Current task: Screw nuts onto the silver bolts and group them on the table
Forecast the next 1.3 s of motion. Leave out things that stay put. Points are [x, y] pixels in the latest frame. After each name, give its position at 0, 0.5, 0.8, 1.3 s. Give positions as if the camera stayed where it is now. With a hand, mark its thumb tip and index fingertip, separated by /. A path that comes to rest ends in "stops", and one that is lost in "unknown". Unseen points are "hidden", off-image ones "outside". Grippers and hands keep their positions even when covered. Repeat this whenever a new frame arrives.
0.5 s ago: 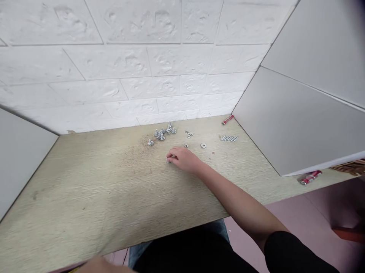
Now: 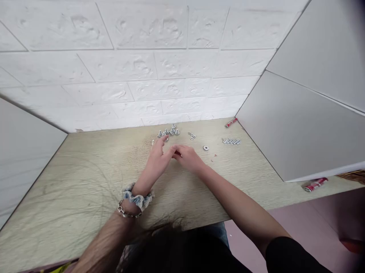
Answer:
silver bolt with washer: [177, 153] [176, 152] [178, 155] [182, 162]
left hand: [175, 145]/[170, 136] [177, 152]/[178, 144] [177, 153]/[174, 140] [179, 159]/[179, 146]
right hand: [172, 154]/[171, 155] [173, 154]/[169, 145] [168, 160]/[167, 138] [181, 148]/[175, 152]

